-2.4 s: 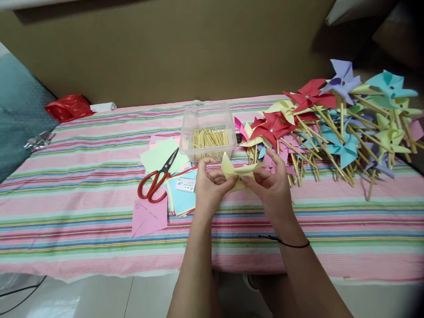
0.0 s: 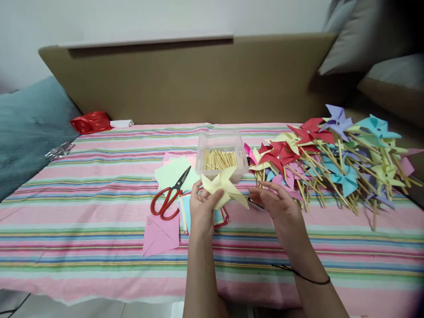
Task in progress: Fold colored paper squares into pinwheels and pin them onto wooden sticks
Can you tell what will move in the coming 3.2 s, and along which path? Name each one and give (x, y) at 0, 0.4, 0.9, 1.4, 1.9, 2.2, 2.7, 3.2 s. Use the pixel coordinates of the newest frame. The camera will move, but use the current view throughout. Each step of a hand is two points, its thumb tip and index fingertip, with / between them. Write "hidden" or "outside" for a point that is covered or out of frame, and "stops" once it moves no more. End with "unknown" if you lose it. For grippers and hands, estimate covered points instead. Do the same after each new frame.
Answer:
pale yellow paper pinwheel: (223, 187) (198, 196) (191, 194) (193, 200) (208, 205) (221, 212) (236, 202) (233, 208)
wooden stick: hidden hidden hidden (230, 145) (271, 215) (263, 204) (265, 207) (259, 205)
left hand: (225, 189)/(208, 178) (193, 190)/(187, 177) (186, 192)/(175, 178) (187, 191)/(178, 176) (203, 185)/(199, 173) (217, 185)/(216, 176) (230, 191)/(214, 174) (231, 191)/(216, 176)
right hand: (260, 193)/(260, 185) (231, 167)/(235, 170) (216, 161)/(219, 158) (227, 151)/(220, 150) (265, 188)/(251, 190) (254, 202)/(243, 204) (256, 206)/(246, 199) (253, 207)/(243, 198)

